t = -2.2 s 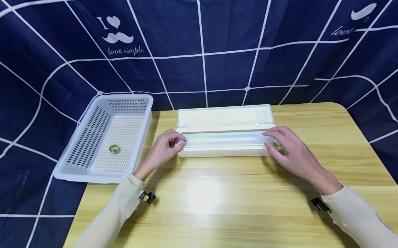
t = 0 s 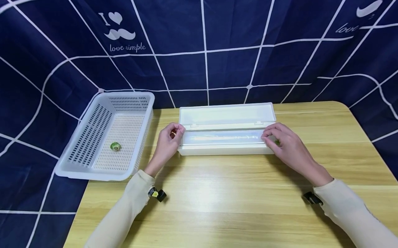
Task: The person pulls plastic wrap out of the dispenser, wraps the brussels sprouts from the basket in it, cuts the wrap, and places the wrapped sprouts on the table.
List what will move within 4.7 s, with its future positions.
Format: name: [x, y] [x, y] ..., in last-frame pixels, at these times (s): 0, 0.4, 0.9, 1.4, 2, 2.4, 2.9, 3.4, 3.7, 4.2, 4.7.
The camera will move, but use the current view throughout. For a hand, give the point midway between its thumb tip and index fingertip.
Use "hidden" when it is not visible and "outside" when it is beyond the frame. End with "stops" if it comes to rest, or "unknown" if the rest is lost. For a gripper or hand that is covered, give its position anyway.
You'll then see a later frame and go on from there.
left hand: [189, 130] [190, 131] [194, 137] [194, 137] [192, 136] [192, 134] [192, 133] [191, 132] stops
right hand: [270, 140] [272, 136] [272, 134] [272, 132] [273, 132] [272, 134] [275, 132] [275, 130] [276, 128] [276, 125] [277, 124]

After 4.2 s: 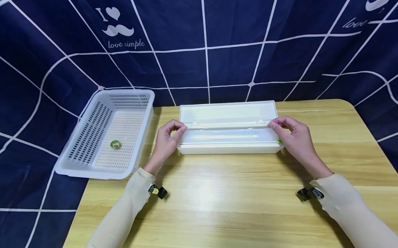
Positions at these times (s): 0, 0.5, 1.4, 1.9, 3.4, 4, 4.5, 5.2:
left hand: [191, 129] [190, 128] [190, 126] [190, 126] [186, 122] [185, 120] [184, 120] [182, 118]
right hand: [278, 124] [279, 123] [282, 121] [284, 120] [291, 117] [294, 115] [297, 115] [300, 112]

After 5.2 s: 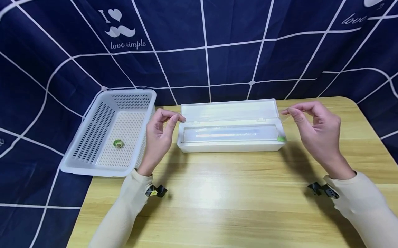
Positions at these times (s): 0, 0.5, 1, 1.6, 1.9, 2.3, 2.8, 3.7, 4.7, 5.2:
clear plastic wrap sheet: [231, 125] [231, 124] [232, 124] [232, 125] [232, 125] [233, 125] [234, 126] [234, 133] [229, 146] [227, 153]
left hand: [182, 116] [181, 116] [179, 115] [178, 114] [177, 114] [176, 113] [174, 114] [171, 123] [168, 138] [169, 148]
right hand: [300, 109] [302, 108] [304, 107] [307, 107] [309, 107] [311, 107] [313, 111] [321, 134] [298, 179] [283, 191]

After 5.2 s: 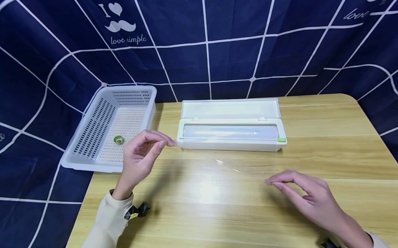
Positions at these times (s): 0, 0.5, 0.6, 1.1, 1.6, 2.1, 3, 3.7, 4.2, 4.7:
clear plastic wrap sheet: [228, 149] [229, 158] [229, 159] [230, 162] [231, 166] [231, 169] [231, 171] stops
left hand: [170, 144] [177, 165] [177, 169] [179, 184] [187, 194] [190, 198] [191, 196] [190, 201] [188, 204] [186, 205]
right hand: [283, 187] [284, 191] [285, 191] [288, 196] [285, 196] [283, 198] [282, 206] [283, 211] [290, 212] [291, 213]

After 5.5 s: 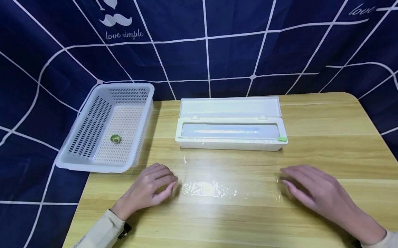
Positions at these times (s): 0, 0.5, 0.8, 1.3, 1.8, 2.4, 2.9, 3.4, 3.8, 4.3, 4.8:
left hand: [182, 184] [171, 168] [165, 160] [155, 146] [141, 137] [128, 129] [125, 125] [119, 121] [117, 119] [118, 120] [122, 124]
right hand: [292, 179] [293, 143] [288, 138] stops

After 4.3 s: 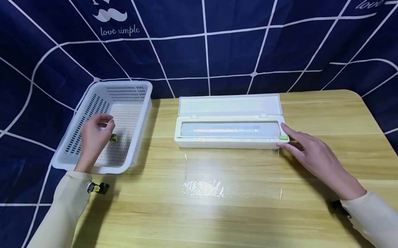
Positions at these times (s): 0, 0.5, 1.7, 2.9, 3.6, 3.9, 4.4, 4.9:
green brussels sprout: [114, 138] [114, 138] [113, 137] [116, 130] [120, 123] [122, 121] [134, 123] [151, 129]
left hand: [115, 120] [119, 123] [120, 138] [121, 131] [125, 122] [126, 122] [139, 125] [156, 131]

